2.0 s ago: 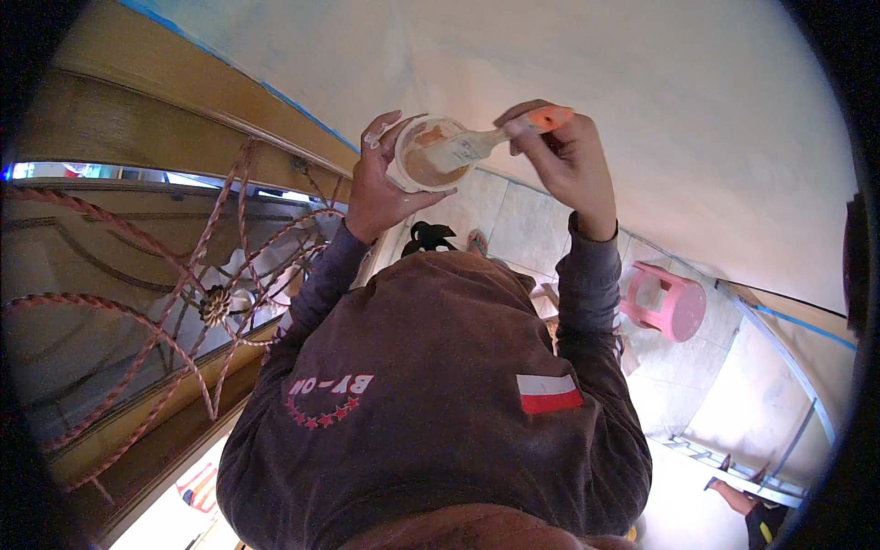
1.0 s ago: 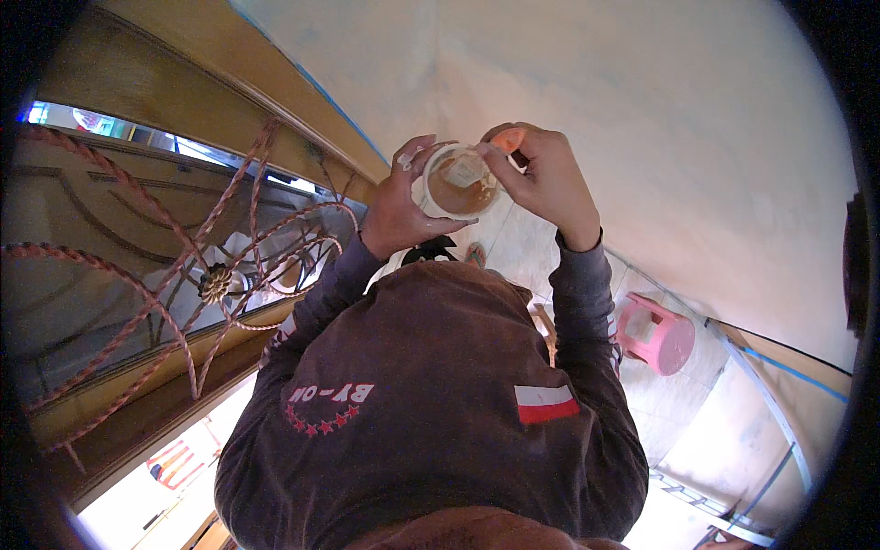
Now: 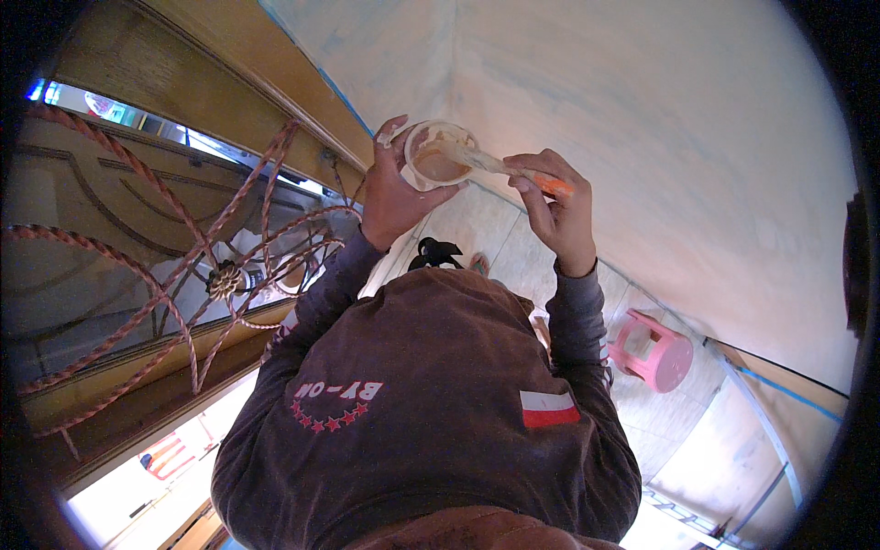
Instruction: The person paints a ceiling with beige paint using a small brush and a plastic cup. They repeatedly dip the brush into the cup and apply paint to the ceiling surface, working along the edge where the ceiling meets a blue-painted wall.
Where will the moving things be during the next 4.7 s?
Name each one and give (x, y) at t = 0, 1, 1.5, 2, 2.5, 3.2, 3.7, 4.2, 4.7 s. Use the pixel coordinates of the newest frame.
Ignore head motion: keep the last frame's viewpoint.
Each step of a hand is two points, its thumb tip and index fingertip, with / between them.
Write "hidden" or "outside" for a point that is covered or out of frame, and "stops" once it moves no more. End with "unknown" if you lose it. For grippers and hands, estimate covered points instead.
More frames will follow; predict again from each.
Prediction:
plastic cup of beige paint: (439, 155) (424, 146) (413, 146) (409, 147) (411, 145) (414, 140) (410, 130) (409, 136) (404, 138)
paintbrush with orange-tipped handle: (505, 169) (514, 152) (497, 147) (495, 145) (497, 145) (501, 144) (500, 130) (491, 136) (486, 139)
left hand: (462, 185)/(406, 117) (452, 171)/(386, 109) (442, 172)/(372, 113) (437, 171)/(366, 112) (440, 173)/(372, 111) (441, 167)/(376, 104) (439, 156)/(373, 95) (438, 162)/(373, 101) (430, 162)/(368, 106)
right hand: (509, 179)/(508, 166) (551, 147)/(536, 147) (535, 143)/(520, 142) (532, 143)/(517, 140) (533, 142)/(518, 141) (541, 142)/(525, 139) (544, 130)/(525, 128) (532, 133)/(515, 132) (525, 136)/(509, 135)

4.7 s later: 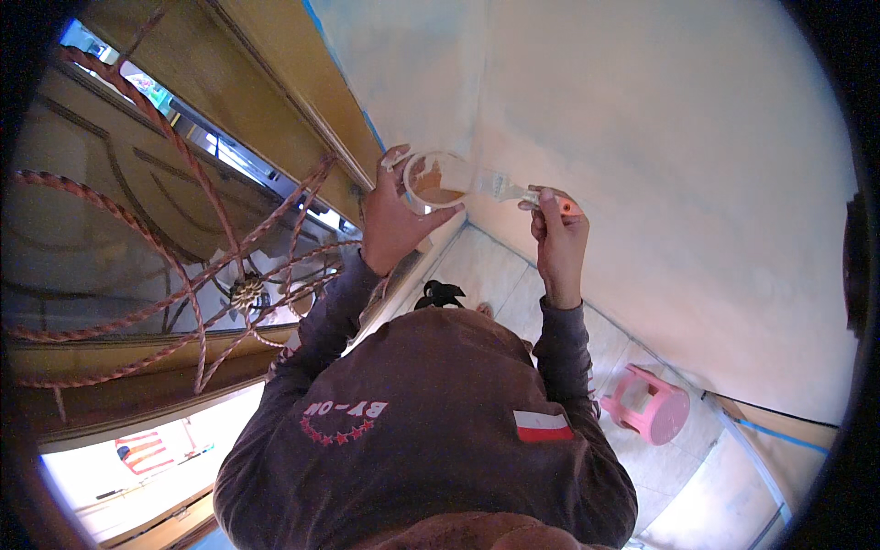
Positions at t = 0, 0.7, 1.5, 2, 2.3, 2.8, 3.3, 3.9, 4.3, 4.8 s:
plastic cup of beige paint: (436, 181) (431, 177) (430, 203) (422, 208) (422, 212) (404, 223) (398, 232) stops
paintbrush with orange-tipped handle: (510, 190) (506, 188) (443, 88) (492, 58) (512, 45) (517, 42) (459, 72) (491, 60) (449, 113) (490, 41)
left hand: (458, 207)/(406, 147) (454, 203)/(405, 143) (449, 233)/(399, 169) (440, 237)/(402, 177) (440, 242)/(403, 183) (425, 251)/(376, 189) (417, 261)/(370, 200) stops
right hand: (546, 189)/(531, 188) (540, 189)/(526, 186) (482, 82)/(466, 79) (517, 60)/(509, 55) (531, 54)/(527, 47) (531, 56)/(530, 47) (453, 84)/(462, 69) (489, 69)/(498, 56) (455, 132)/(458, 115) (486, 56)/(496, 43)

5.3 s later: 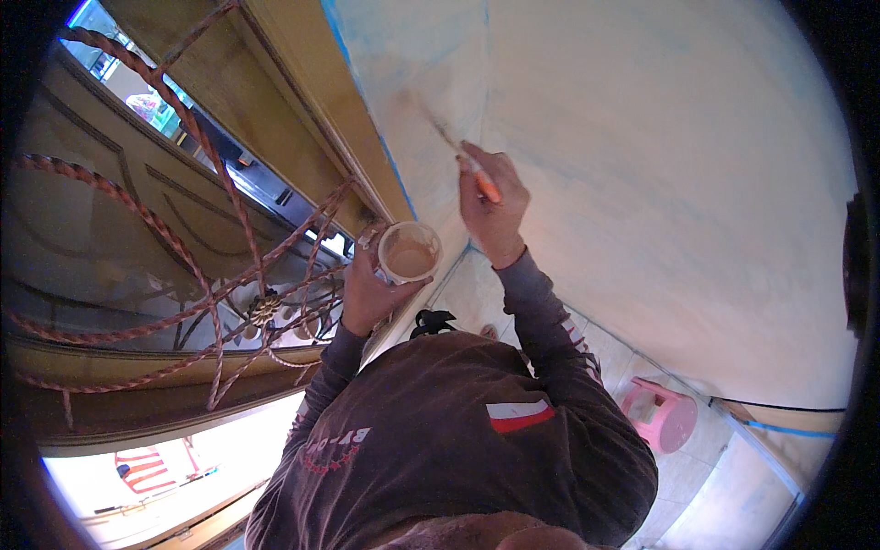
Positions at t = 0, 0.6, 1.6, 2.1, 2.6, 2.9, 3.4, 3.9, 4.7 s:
plastic cup of beige paint: (408, 253) (404, 254) (402, 263) (401, 267) (396, 269) (392, 271) (401, 269) stops
paintbrush with orange-tipped handle: (457, 148) (486, 96) (481, 128) (501, 127) (487, 127) (487, 136) (494, 140) (494, 157) (479, 158)
left hand: (430, 280)/(381, 226) (424, 282)/(377, 227) (418, 291)/(367, 236) (413, 295)/(369, 240) (413, 296)/(365, 242) (415, 300)/(364, 247) (416, 297)/(370, 240) stops
right hand: (462, 162)/(467, 141) (483, 107)/(490, 94) (487, 126)/(476, 121) (505, 133)/(506, 123) (487, 138)/(492, 127) (486, 146)/(490, 137) (497, 154)/(500, 143) (493, 173)/(496, 160) (478, 170)/(481, 158)

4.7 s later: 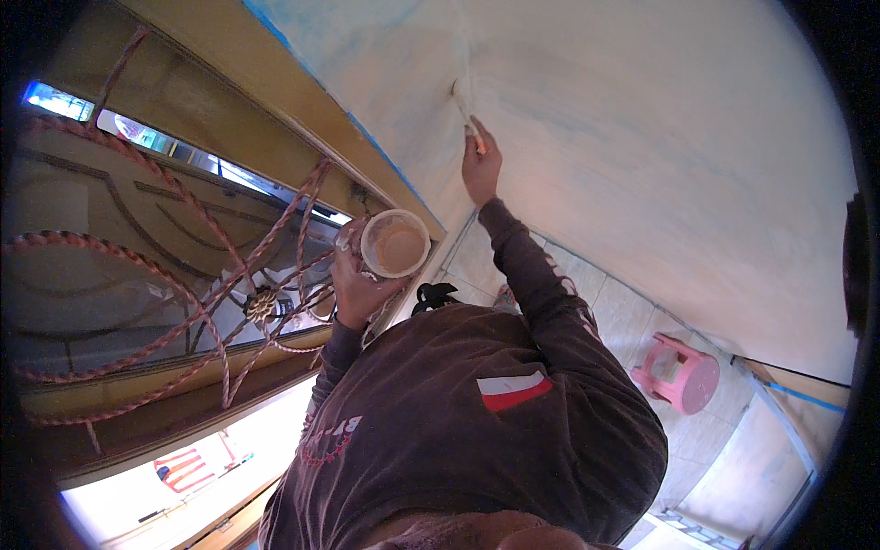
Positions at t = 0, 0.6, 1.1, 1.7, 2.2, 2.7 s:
paintbrush with orange-tipped handle: (469, 120) (477, 101) (483, 117) (488, 100) (483, 99) (458, 150)
right hand: (469, 132)/(471, 120) (477, 118)/(481, 105) (484, 136)/(486, 120) (490, 116)/(492, 102) (480, 114)/(484, 98) (475, 154)/(465, 146)

